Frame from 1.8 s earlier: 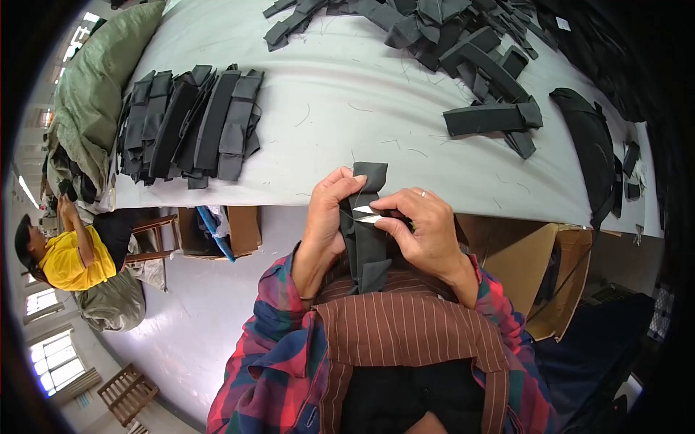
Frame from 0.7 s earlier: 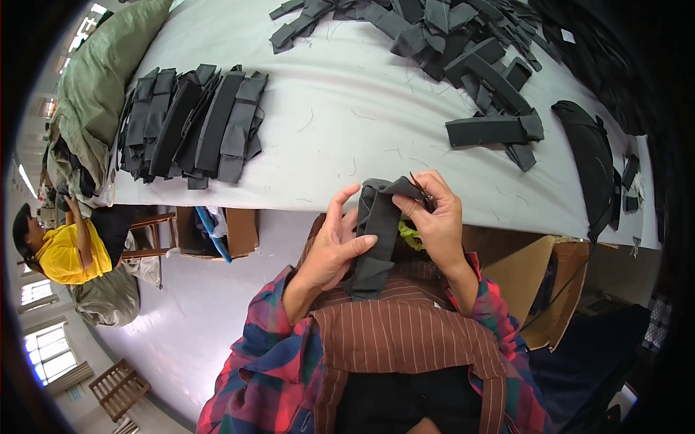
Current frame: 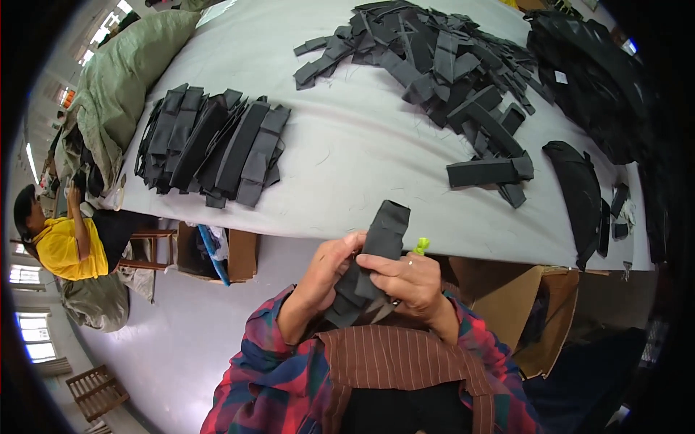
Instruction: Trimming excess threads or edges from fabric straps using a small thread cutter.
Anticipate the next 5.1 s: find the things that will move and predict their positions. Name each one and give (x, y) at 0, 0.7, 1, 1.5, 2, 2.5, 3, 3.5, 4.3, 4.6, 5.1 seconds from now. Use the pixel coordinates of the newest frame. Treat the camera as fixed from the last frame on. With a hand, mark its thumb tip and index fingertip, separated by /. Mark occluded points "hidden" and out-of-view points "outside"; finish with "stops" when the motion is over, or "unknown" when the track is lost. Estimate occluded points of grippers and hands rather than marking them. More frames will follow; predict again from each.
dark gray fabric strap: (369, 258) (374, 229) (372, 234) (362, 265) (353, 260) (334, 229) (323, 227) (336, 222) (354, 208) (348, 221) (329, 210)
thread snips with neon yellow cord: (391, 304) (561, 387) (553, 431) (403, 280) (388, 300) (352, 249) (340, 246) (391, 255) (387, 288) (385, 284) (403, 236)
left hand: (361, 242)/(382, 242) (371, 236)/(373, 224) (369, 248)/(372, 230) (360, 282)/(366, 262) (360, 264)/(364, 243) (343, 253)/(340, 237) (329, 248)/(326, 234) (323, 248)/(316, 246) (326, 197)/(341, 185) (334, 201)/(336, 190) (334, 228)/(316, 199)
right hand: (382, 286)/(383, 280) (579, 413)/outside outside (369, 284)/(378, 264) (382, 290)/(366, 288) (352, 257)/(346, 241) (344, 245)/(336, 238) (372, 243)/(367, 234) (393, 274)/(380, 270) (392, 267)/(388, 269) (392, 246)/(395, 224)

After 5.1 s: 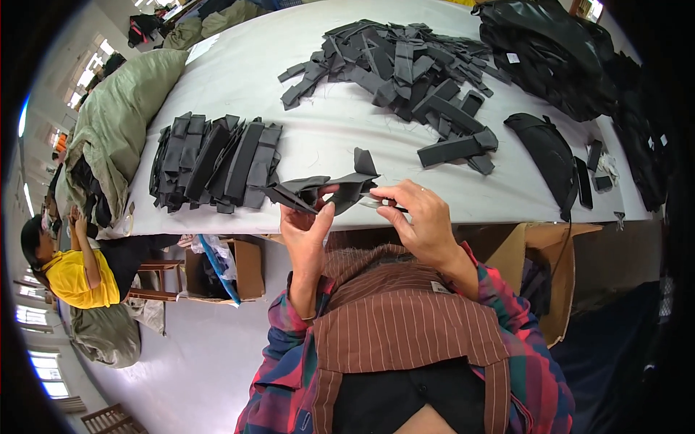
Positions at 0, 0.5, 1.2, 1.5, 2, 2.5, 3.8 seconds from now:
dark gray fabric strap: (324, 191) (338, 192) (353, 193) (354, 191) (356, 201) (363, 205) (369, 219)
thread snips with neon yellow cord: (387, 203) (386, 205) (382, 203) (381, 201) (399, 192) (393, 181) (378, 194)
left hand: (330, 204)/(312, 184) (350, 212)/(322, 190) (366, 218)/(336, 192) (370, 213)/(345, 184) (351, 192)/(338, 171) (359, 200)/(349, 177) (366, 212)/(357, 180)
right hand: (379, 213)/(378, 194) (385, 210)/(386, 203) (383, 205)/(379, 199) (385, 205)/(384, 199) (393, 197)/(389, 182) (393, 186)/(389, 173) (378, 195)/(375, 186)

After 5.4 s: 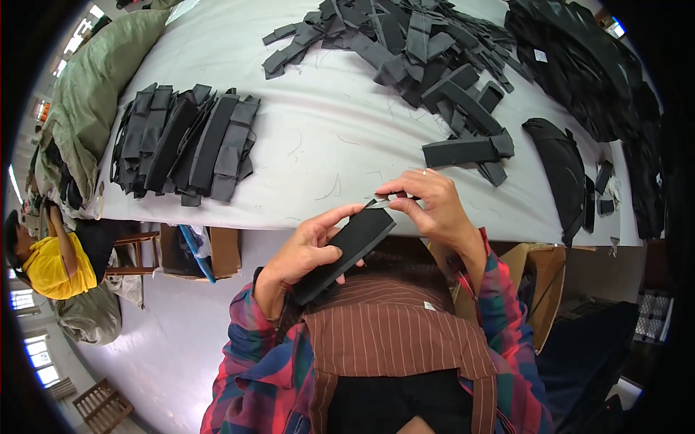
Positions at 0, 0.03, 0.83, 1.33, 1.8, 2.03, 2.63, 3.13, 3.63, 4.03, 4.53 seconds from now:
dark gray fabric strap: (345, 250) (346, 250) (345, 253) (348, 248) (355, 226) (361, 221) (360, 221) (362, 225) (357, 216) (350, 208) (347, 211)
thread snips with neon yellow cord: (395, 197) (396, 198) (395, 207) (405, 193) (377, 256) (377, 255) (376, 210) (375, 213) (388, 216) (374, 236) (395, 205)
left hand: (338, 258)/(360, 207) (338, 259)/(360, 208) (338, 258)/(361, 210) (344, 253)/(363, 206) (352, 220)/(355, 199) (353, 216)/(352, 193) (358, 220)/(353, 189) (361, 222)/(359, 189) (356, 218)/(354, 189) (347, 206)/(343, 179) (341, 218)/(346, 180)
right hand: (394, 202)/(387, 191) (392, 202)/(386, 193) (396, 211)/(390, 199) (390, 203)/(393, 193) (384, 243)/(374, 231) (381, 247)/(368, 232) (372, 217)/(374, 206) (374, 218)/(375, 208) (378, 220)/(380, 212) (371, 242)/(375, 231) (391, 208)/(393, 201)

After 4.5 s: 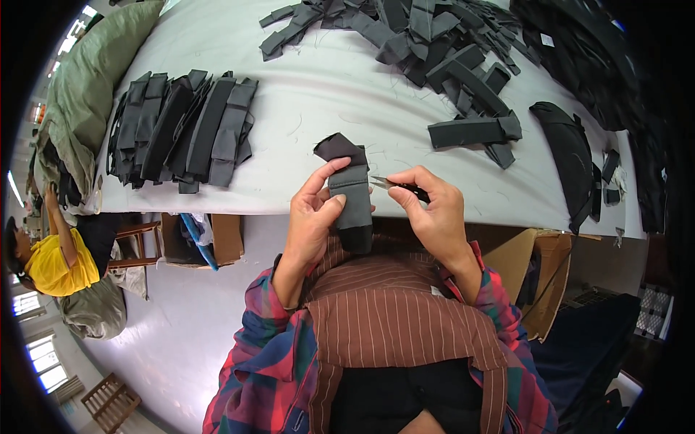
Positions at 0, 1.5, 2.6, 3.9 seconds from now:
dark gray fabric strap: (350, 193) (355, 198) (362, 222) (358, 240)
thread snips with neon yellow cord: (400, 187) (391, 191) (403, 168) (381, 223)
left hand: (343, 201)/(348, 161) (348, 203)/(345, 169) (343, 227)/(348, 187) (302, 206)/(338, 224)
right hand: (396, 190)/(397, 182) (381, 195)/(382, 182) (382, 172)/(388, 180) (373, 227)/(367, 221)

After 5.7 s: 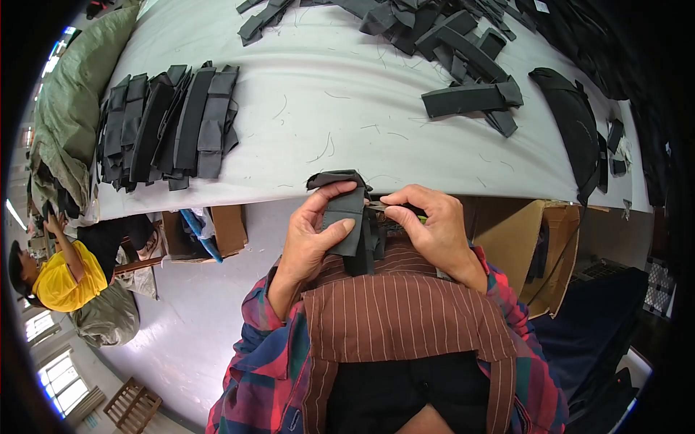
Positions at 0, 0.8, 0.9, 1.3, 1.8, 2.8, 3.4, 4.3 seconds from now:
dark gray fabric strap: (352, 220) (352, 220) (351, 219) (352, 219) (352, 218) (353, 206) (341, 210) (358, 187)
thread snips with neon yellow cord: (393, 206) (393, 209) (393, 208) (391, 211) (385, 212) (395, 180) (396, 182) (388, 123)
right hand: (391, 210)/(389, 200) (391, 212)/(392, 204) (391, 211)/(391, 202) (384, 212)/(389, 206) (384, 212)/(388, 204) (385, 181)/(380, 171) (381, 186)/(382, 181) (357, 133)/(362, 137)

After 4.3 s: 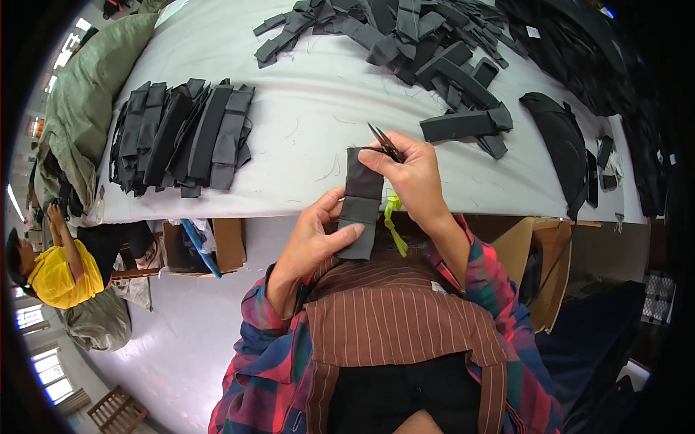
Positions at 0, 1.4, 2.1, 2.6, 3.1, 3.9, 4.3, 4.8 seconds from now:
dark gray fabric strap: (361, 204) (355, 224) (358, 228) (358, 229) (356, 227) (347, 223) stops
thread snips with neon yellow cord: (389, 146) (378, 188) (375, 197) (376, 197) (378, 197) (396, 191) (386, 205) (385, 208)
left hand: (361, 227)/(358, 188) (347, 205)/(353, 210) (351, 209)/(357, 216) (352, 210)/(357, 216) (350, 210)/(357, 216) (342, 206)/(348, 213) unknown
right hand: (361, 155)/(366, 158) (382, 195)/(372, 177) (381, 201)/(369, 188) (381, 199)/(368, 189) (386, 200)/(375, 187) (399, 194)/(392, 184) (395, 206)/(384, 197) (396, 206)/(385, 200)

